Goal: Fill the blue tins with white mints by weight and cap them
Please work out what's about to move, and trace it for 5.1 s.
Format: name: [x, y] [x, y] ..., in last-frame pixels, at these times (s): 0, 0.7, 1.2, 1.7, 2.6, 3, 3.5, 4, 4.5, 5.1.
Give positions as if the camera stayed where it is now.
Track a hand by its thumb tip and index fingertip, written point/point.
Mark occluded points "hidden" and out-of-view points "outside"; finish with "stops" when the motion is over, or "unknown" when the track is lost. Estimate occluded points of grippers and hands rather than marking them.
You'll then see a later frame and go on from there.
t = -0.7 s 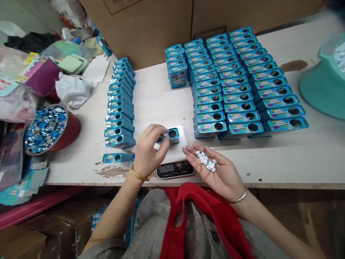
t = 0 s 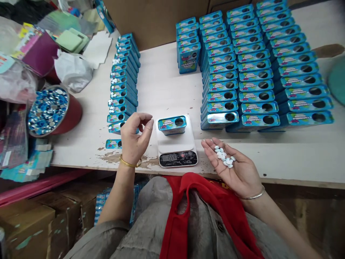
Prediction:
blue mint tin: [172, 126] [171, 123] [183, 63] [188, 63] stops
blue mint tin: [114, 144] [114, 144] [114, 144] [114, 144] [149, 139] [175, 125] [172, 129] [172, 129] [177, 134] [168, 133]
handful of white mints: [224, 157] [216, 153] [218, 148] [209, 156] [215, 168] [220, 164] [219, 167] [209, 157] [198, 147] [192, 144]
left hand: [153, 122]/[153, 120] [174, 133]/[172, 117] [182, 66]/[183, 55] [124, 136]/[117, 127] [147, 144]/[146, 141] [189, 138]/[188, 126] [215, 164]/[215, 160] [210, 165]/[213, 158] [175, 137]/[181, 126] [169, 139]/[175, 130]
right hand: [222, 148]/[215, 139] [213, 145]/[207, 137] [213, 137]/[206, 132] [206, 150]/[198, 141] [211, 158]/[202, 151] [217, 153]/[208, 147] [213, 154]/[203, 148] unknown

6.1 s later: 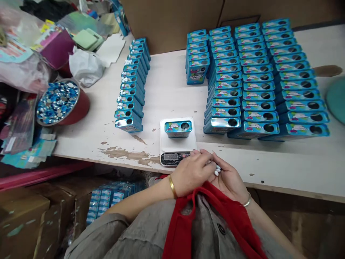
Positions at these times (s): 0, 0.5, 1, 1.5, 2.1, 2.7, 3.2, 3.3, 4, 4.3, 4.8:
blue mint tin: [178, 129] [178, 129] [179, 127] [196, 74] [197, 78] stops
blue mint tin: [128, 124] [128, 124] [128, 124] [128, 124] [125, 127] [174, 130] [178, 128] stops
handful of white mints: [217, 170] [218, 175] [208, 160] [216, 153] [207, 168] [213, 178] [218, 171] [217, 171] [216, 177] [215, 175] [217, 178]
left hand: [213, 169]/[212, 167] [216, 175]/[211, 174] [187, 138]/[187, 120] [196, 74]/[200, 61] [133, 130]/[128, 125] [176, 134]/[171, 133] [168, 123]/[165, 115] [154, 127]/[151, 120] [165, 143]/[163, 130] [181, 142]/[179, 127] [210, 173]/[214, 170]
right hand: [209, 155]/[203, 150] [209, 159]/[202, 154] [205, 151]/[201, 147] [213, 144]/[209, 141] [204, 159]/[198, 154] [211, 166]/[206, 163] [217, 161]/[210, 157] [216, 161]/[210, 156] [214, 167]/[208, 160] [212, 165]/[207, 159] [213, 160]/[206, 155]

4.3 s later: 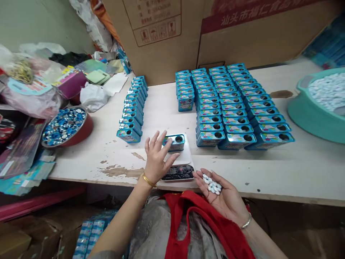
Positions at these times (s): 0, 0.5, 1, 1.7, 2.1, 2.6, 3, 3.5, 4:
handful of white mints: [212, 185] [214, 187] [213, 188] [208, 176] [211, 176] [214, 183] [215, 181] [209, 180] [209, 176]
left hand: [178, 154]/[175, 140] [208, 183]/[211, 180] [206, 181]/[207, 181] [182, 138]/[183, 137] [174, 137]/[173, 136] [220, 193]/[223, 189] [211, 186]/[214, 181] [200, 174]/[198, 176] [181, 137]/[183, 134]
right hand: [209, 175]/[204, 170] [209, 170]/[202, 165] [206, 176]/[205, 171] [206, 166]/[199, 161] [209, 167]/[202, 162] [207, 171]/[199, 165] [209, 168]/[202, 163] [206, 166]/[196, 161] [207, 162]/[196, 159]

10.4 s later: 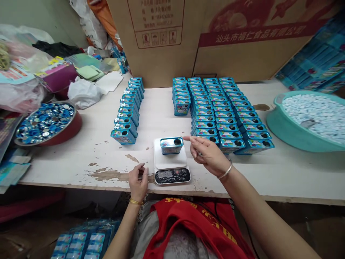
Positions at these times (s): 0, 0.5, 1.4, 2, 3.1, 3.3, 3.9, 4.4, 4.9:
blue mint tin: [172, 145] [177, 122] [184, 112] stops
blue mint tin: [123, 136] [123, 136] [124, 140] [178, 150] [173, 151] [173, 151] [172, 149] [175, 147] [175, 147]
handful of white mints: [210, 181] [208, 183] [210, 189] [209, 187] hidden hidden hidden [213, 173] [208, 179]
left hand: [146, 170]/[143, 165] [183, 126]/[181, 118] [128, 144]/[126, 142] [183, 152]/[182, 146] [147, 163]/[146, 159] [147, 163]/[146, 159] [147, 163]/[146, 159] [148, 164]/[148, 160] [150, 163]/[148, 157]
right hand: [190, 141]/[183, 141] [204, 167]/[197, 174] [201, 175]/[197, 180] [204, 173]/[200, 179] [190, 143]/[191, 148] [174, 142]/[180, 146] [177, 147]/[177, 143] [208, 167]/[206, 164] [200, 170]/[198, 169]

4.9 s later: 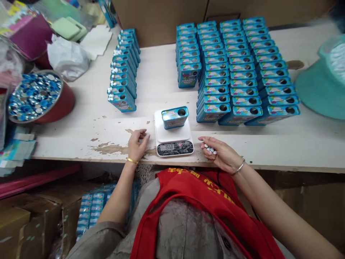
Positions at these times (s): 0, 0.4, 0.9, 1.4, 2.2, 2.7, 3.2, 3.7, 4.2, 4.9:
blue mint tin: [175, 117] [173, 113] [186, 83] stops
blue mint tin: [122, 101] [122, 101] [122, 101] [118, 104] [174, 122] [174, 122] [174, 122] [175, 121] [174, 119] [174, 119]
handful of white mints: [210, 150] [208, 151] [209, 151] [207, 155] [210, 153] [209, 154] [205, 151] [181, 146] [191, 149] [204, 154]
left hand: [148, 136]/[146, 131] [175, 113]/[173, 102] [180, 82]/[177, 68] [126, 109]/[124, 108] [167, 116]/[160, 108] [146, 133]/[144, 127] [161, 127]/[163, 117] [168, 126]/[169, 122] [182, 140]/[184, 133] [167, 131]/[163, 111]
right hand: [203, 141]/[200, 140] [203, 137]/[197, 140] [205, 138]/[199, 141] [201, 143]/[195, 145] [206, 144]/[200, 144] [204, 143]/[198, 144] [199, 140]/[195, 141] [175, 131]/[170, 136] [173, 130]/[174, 132] [201, 146]/[195, 143]

